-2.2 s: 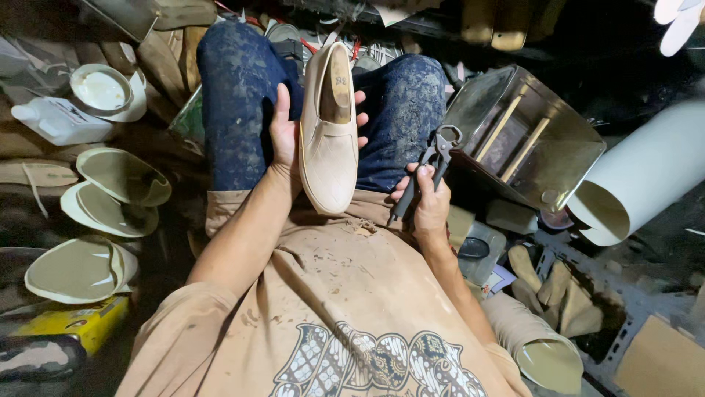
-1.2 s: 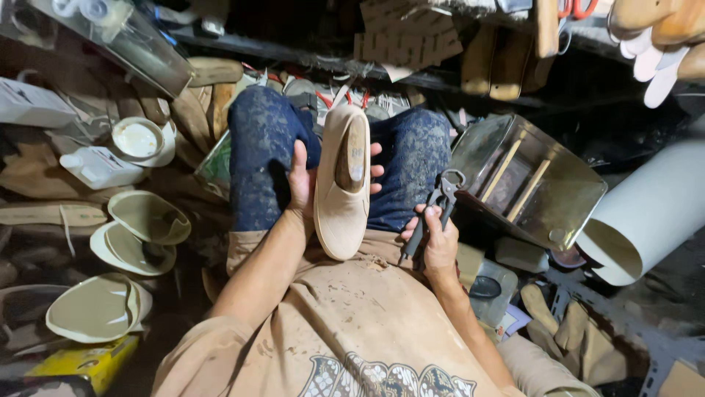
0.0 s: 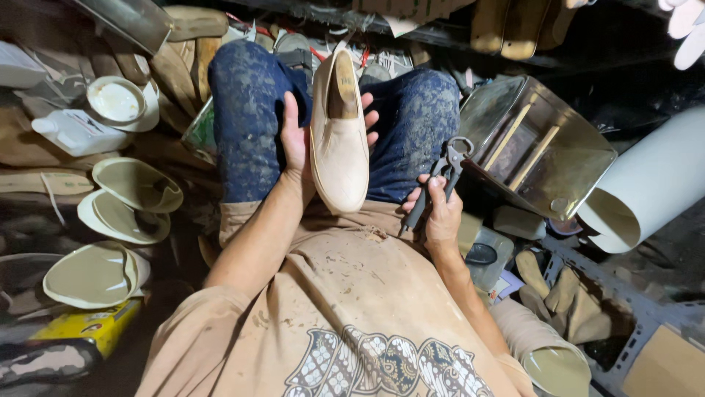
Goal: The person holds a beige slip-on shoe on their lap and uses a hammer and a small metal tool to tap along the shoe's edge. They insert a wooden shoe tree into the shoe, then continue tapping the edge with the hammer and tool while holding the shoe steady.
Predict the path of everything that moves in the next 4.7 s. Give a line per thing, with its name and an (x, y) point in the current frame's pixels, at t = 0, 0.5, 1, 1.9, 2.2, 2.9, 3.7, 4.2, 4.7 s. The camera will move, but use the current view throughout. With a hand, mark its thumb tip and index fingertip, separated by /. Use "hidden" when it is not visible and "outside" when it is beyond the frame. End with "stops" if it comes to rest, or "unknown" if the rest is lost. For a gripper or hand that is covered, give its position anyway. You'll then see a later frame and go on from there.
beige slip-on shoe upper: (339, 149) (337, 144) (337, 147) (372, 134) (363, 133) (404, 147) (373, 118) (364, 134) (382, 134)
black-handled metal pincers: (443, 174) (441, 175) (442, 173) (409, 239) (412, 230) (449, 192) (463, 135) outside hidden
dark brown wooden shoe last: (342, 97) (338, 92) (341, 94) (369, 139) (362, 139) (403, 154) (372, 124) (364, 140) (380, 138)
left hand: (287, 104)/(347, 92) (285, 102)/(351, 92) (286, 102)/(357, 98) (320, 168)/(373, 193) (340, 160)/(322, 124) (399, 181)/(394, 135) (378, 147)/(360, 86) (364, 179)/(333, 133) (375, 188)/(350, 138)
right hand: (435, 187)/(423, 184) (435, 185)/(422, 184) (434, 186)/(422, 184) (411, 265)/(411, 238) (427, 260)/(428, 236) (470, 230)/(463, 220) (457, 174)/(456, 164) outside (390, 185)/(413, 167)

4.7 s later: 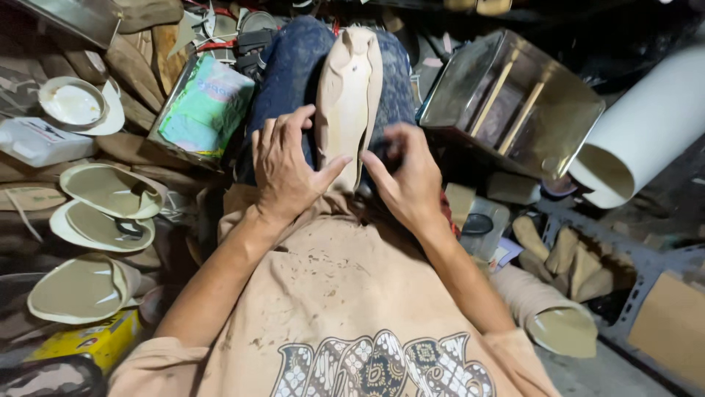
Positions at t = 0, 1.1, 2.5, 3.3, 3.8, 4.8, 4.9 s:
dark brown wooden shoe last: (347, 110) (342, 118) (344, 113) (343, 111) (337, 107) stops
left hand: (351, 166)/(314, 114) (322, 112)/(317, 103) (339, 103)/(317, 82) (317, 80)/(314, 71) (326, 68)/(321, 69) (312, 42)/(304, 54) (297, 40)/(291, 58)
right hand: (366, 161)/(388, 138) (364, 137)/(376, 112) (362, 136)/(377, 109) (366, 132)/(374, 110) (361, 132)/(369, 111) (348, 130)/(370, 96) (353, 128)/(372, 96)

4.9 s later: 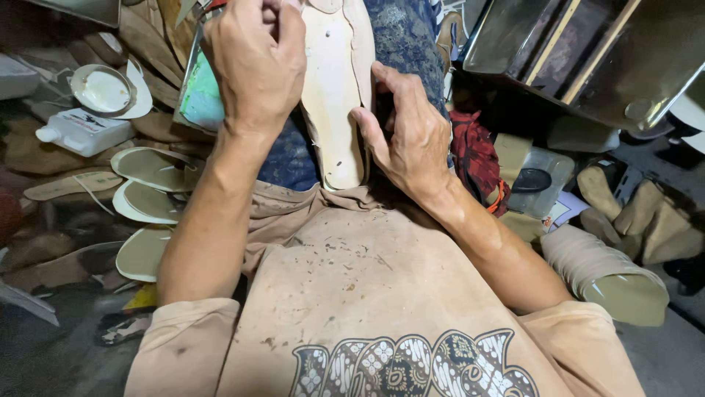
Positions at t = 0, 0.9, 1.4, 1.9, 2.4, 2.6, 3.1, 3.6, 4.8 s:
beige slip-on shoe upper: (336, 88) (326, 90) (332, 90) (302, 114) (297, 126) (296, 125) (305, 126) stops
dark brown wooden shoe last: (333, 94) (325, 94) (335, 97) (308, 124) (302, 134) (306, 134) (311, 136) stops
left hand: (281, 7)/(278, 33) (286, 72)/(287, 54) (332, 64)/(298, 28) (268, 91)/(268, 47) (277, 97)/(271, 61) (282, 102)/(272, 64) (287, 104)/(281, 64) (288, 104)/(282, 60) (295, 108)/(293, 59)
right hand: (361, 115)/(382, 73) (368, 118)/(376, 81) (378, 122)/(385, 84) (357, 110)/(357, 99) (329, 124)/(331, 108) (342, 105)/(345, 103) (320, 101)/(326, 79) (354, 86)/(343, 37) (330, 55)/(327, 48)

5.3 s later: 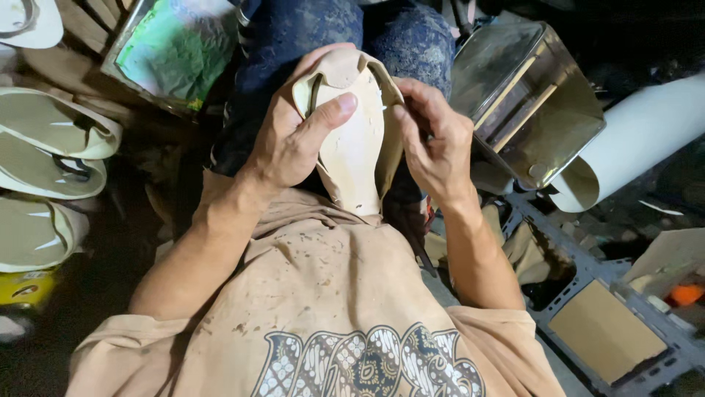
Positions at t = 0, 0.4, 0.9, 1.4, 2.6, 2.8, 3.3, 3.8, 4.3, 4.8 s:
beige slip-on shoe upper: (352, 130) (380, 135) (385, 130) (386, 124) (382, 127) (378, 134) (368, 139) (274, 124) (264, 114) (253, 137)
dark brown wooden shoe last: (352, 138) (375, 146) (381, 141) (382, 135) (378, 132) (375, 138) (366, 140) (354, 168) (334, 179) (283, 220)
left hand: (349, 105)/(351, 58) (392, 123)/(404, 74) (408, 113)/(417, 97) (414, 105)/(418, 92) (353, 151)/(345, 98) (341, 159)/(349, 107) (348, 170)/(336, 136) (233, 142)/(274, 120) (231, 137)/(270, 104) (239, 126)/(265, 95)
right hand: (400, 113)/(398, 88) (410, 103)/(404, 50) outside (439, 80)/(432, 61) (424, 138)/(428, 105) (431, 135)/(430, 109) (424, 152)/(425, 129) (355, 214)/(381, 175) (336, 243)/(365, 241) (396, 265)/(371, 245)

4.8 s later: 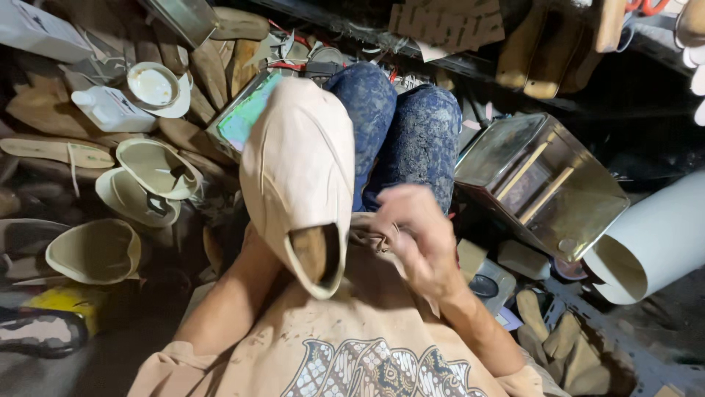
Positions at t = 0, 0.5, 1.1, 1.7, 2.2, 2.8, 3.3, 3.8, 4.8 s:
beige slip-on shoe upper: (300, 176) (323, 199) (382, 248) (452, 252) (409, 188) (421, 161) (344, 152) (299, 147) (347, 116)
dark brown wooden shoe last: (312, 248) (332, 282) (368, 201) (226, 109) (274, 55) (322, 1) (322, 1) (322, 1) hidden
yellow wooden shoe last marked 38: hidden hidden hidden hidden hidden hidden hidden (582, 88) (437, 145)
left hand: (291, 167)/(314, 148) (344, 224)/(372, 183) (353, 275)/(372, 175) (200, 84)/(222, 87) outside (335, 113)/(367, 106) unknown
right hand: (395, 244)/(378, 238) (371, 200)/(384, 192) (439, 254)/(438, 222) (552, 259)/(549, 266) (445, 175)/(480, 147) (439, 184)/(462, 126) (586, 79)/(597, 84) (594, 85)/(590, 84) (453, 227)/(509, 173)

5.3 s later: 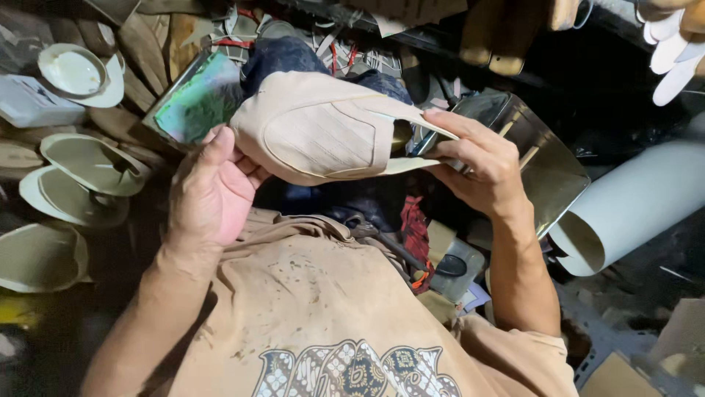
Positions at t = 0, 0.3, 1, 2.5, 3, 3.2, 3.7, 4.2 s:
beige slip-on shoe upper: (325, 129) (305, 135) (304, 135) (301, 122) (305, 123) (307, 122) (304, 119) (308, 124)
yellow wooden shoe last marked 38: (402, 132) (402, 132) (376, 137) (374, 138) (377, 141) (379, 139) (378, 135) (398, 139)
left hand: (225, 139)/(242, 129) (217, 152)/(214, 148) (222, 153)/(219, 151) (222, 125)/(217, 127) (218, 121)/(208, 126) (220, 121)/(214, 125) (218, 122)/(211, 129) (237, 120)/(233, 129)
right hand: (419, 165)/(428, 164) (386, 168)/(398, 110) (392, 160)/(396, 120) (389, 163)/(400, 126) (392, 164)/(404, 127) (394, 164)/(406, 125) (395, 160)/(403, 122) (437, 142)/(423, 126)

